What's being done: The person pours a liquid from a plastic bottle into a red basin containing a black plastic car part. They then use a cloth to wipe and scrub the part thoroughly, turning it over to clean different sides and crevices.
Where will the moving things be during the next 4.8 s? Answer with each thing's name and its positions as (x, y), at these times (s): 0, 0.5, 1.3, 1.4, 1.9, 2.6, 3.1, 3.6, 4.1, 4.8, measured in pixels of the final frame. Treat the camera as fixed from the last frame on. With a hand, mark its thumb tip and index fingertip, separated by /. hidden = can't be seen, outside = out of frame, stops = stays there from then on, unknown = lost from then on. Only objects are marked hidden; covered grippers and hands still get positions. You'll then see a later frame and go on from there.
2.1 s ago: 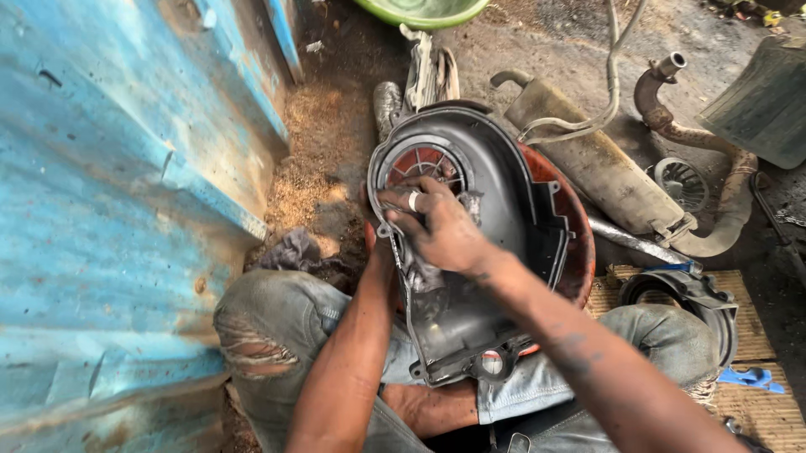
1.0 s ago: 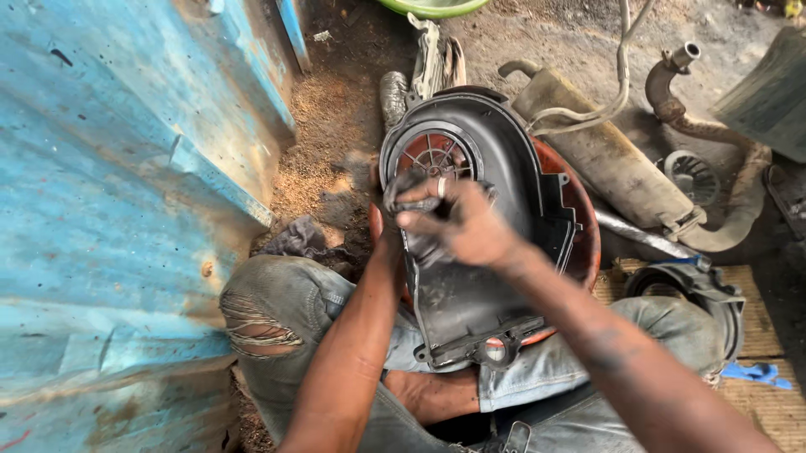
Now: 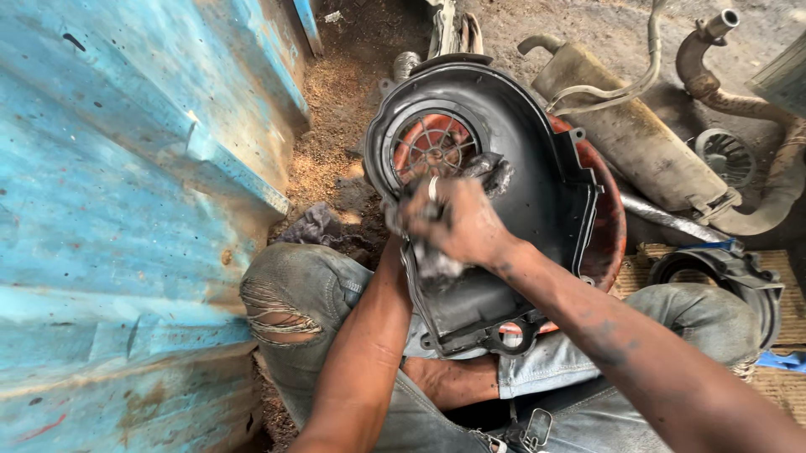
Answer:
black plastic engine fan cover: (484, 209) (486, 206) (487, 227) (489, 233) (481, 217) (473, 204) (471, 193) (498, 140) (531, 164) (545, 156)
dirty gray cloth: (441, 220) (457, 227) (500, 188) (469, 170) (506, 181) (508, 234) (537, 171) (615, 186) (588, 160) (578, 174)
left hand: (401, 178)/(423, 165) (397, 181)/(416, 167) (400, 164)/(409, 142) (407, 165)/(413, 140) (391, 155)/(428, 140) (382, 160)/(408, 148) (397, 131)/(419, 120) (477, 86)/(471, 52) (563, 139)/(556, 78) (572, 110)/(567, 68)
right hand: (414, 222)/(413, 211) (451, 239)/(442, 240) (514, 199)/(485, 171) (488, 169)/(469, 128) (536, 159)/(529, 140) (511, 216)/(499, 208) (536, 187)/(525, 162) (657, 131)/(633, 154) (627, 105)/(593, 117) (621, 109)/(591, 103)

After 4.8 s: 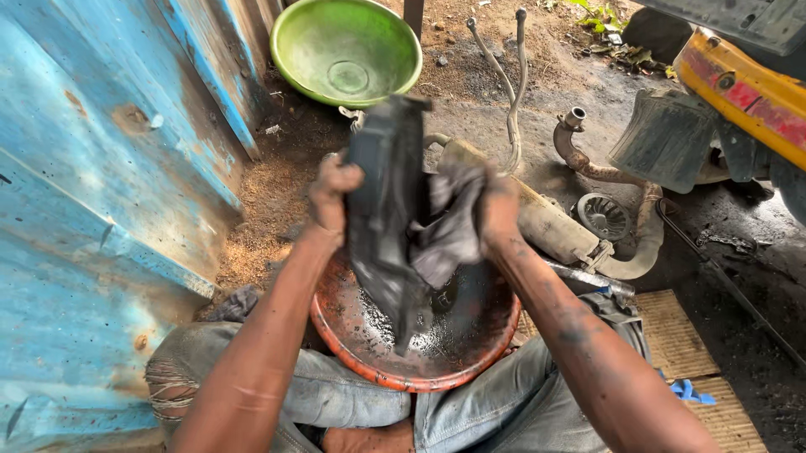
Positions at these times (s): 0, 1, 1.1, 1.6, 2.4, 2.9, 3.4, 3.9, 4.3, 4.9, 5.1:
black plastic engine fan cover: (387, 216) (405, 258) (407, 251) (398, 271) (423, 271) (412, 272) (402, 258) (402, 244) (418, 245) (411, 242) (401, 249)
dirty gray cloth: (450, 226) (420, 248) (409, 237) (419, 253) (419, 238) (420, 222) (421, 231) (423, 222) (398, 245) (404, 252) (443, 244)
left hand: (387, 182)/(396, 153) (351, 177)/(371, 180) (354, 177)/(372, 180) (374, 187)/(395, 194) (397, 207)/(403, 203) (380, 218)/(398, 200) (363, 218)/(386, 183) (352, 225)/(379, 173) (372, 225)/(391, 183) (360, 221)/(387, 176) (357, 215)/(384, 187)
right hand: (466, 174)/(449, 172) (400, 214)/(378, 187) (400, 216)/(386, 181) (407, 238)/(401, 222) (421, 214)/(420, 211) (434, 225)/(432, 207) (437, 210)/(425, 192) (424, 249)/(411, 224) (399, 255)/(390, 227) (406, 259)/(388, 229) (441, 230)/(439, 217)

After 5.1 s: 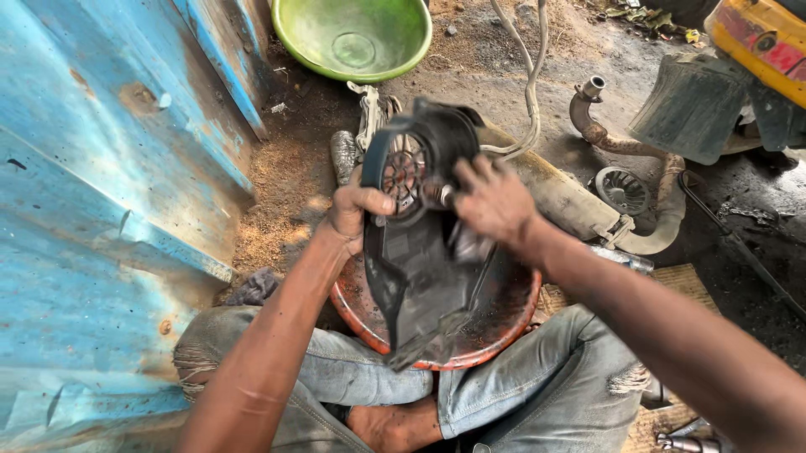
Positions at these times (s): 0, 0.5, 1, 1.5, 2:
black plastic engine fan cover: (424, 234) (428, 249) (392, 180) (445, 166) (593, 145)
dirty gray cloth: (463, 229) (446, 210) (507, 206) (597, 214) (654, 244)
left hand: (380, 199)/(406, 170) (388, 201)/(406, 184) (329, 153)/(358, 120) (373, 135)/(395, 112) (532, 135)/(535, 123)
right hand: (462, 215)/(459, 202) (449, 237)/(442, 218) (540, 164)/(534, 164) (617, 171)/(596, 173) (691, 183)/(670, 196)

